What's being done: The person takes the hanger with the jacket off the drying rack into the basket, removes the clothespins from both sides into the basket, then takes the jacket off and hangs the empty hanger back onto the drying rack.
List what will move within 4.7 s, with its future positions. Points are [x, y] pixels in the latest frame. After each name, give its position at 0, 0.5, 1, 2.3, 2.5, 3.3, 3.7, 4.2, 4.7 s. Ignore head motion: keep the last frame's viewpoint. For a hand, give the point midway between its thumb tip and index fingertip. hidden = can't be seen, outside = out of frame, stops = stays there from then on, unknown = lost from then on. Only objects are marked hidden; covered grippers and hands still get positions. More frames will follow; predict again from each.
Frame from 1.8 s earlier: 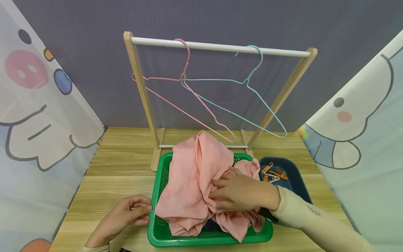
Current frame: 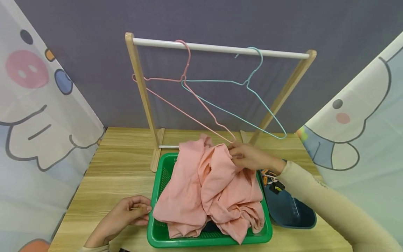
pink jacket: [209, 190] [203, 197] [203, 198] [205, 196] [206, 195] [206, 195] [205, 195] [202, 199] [203, 198]
right hand: [229, 164] [222, 219] [219, 212] [212, 145] [216, 143] [238, 183] [238, 200] [213, 233] [212, 225]

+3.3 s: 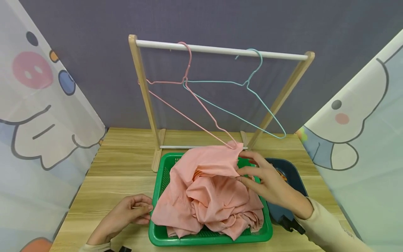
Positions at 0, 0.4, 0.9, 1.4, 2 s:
right hand: [239, 182] [238, 198] [214, 231] [212, 224] [214, 223]

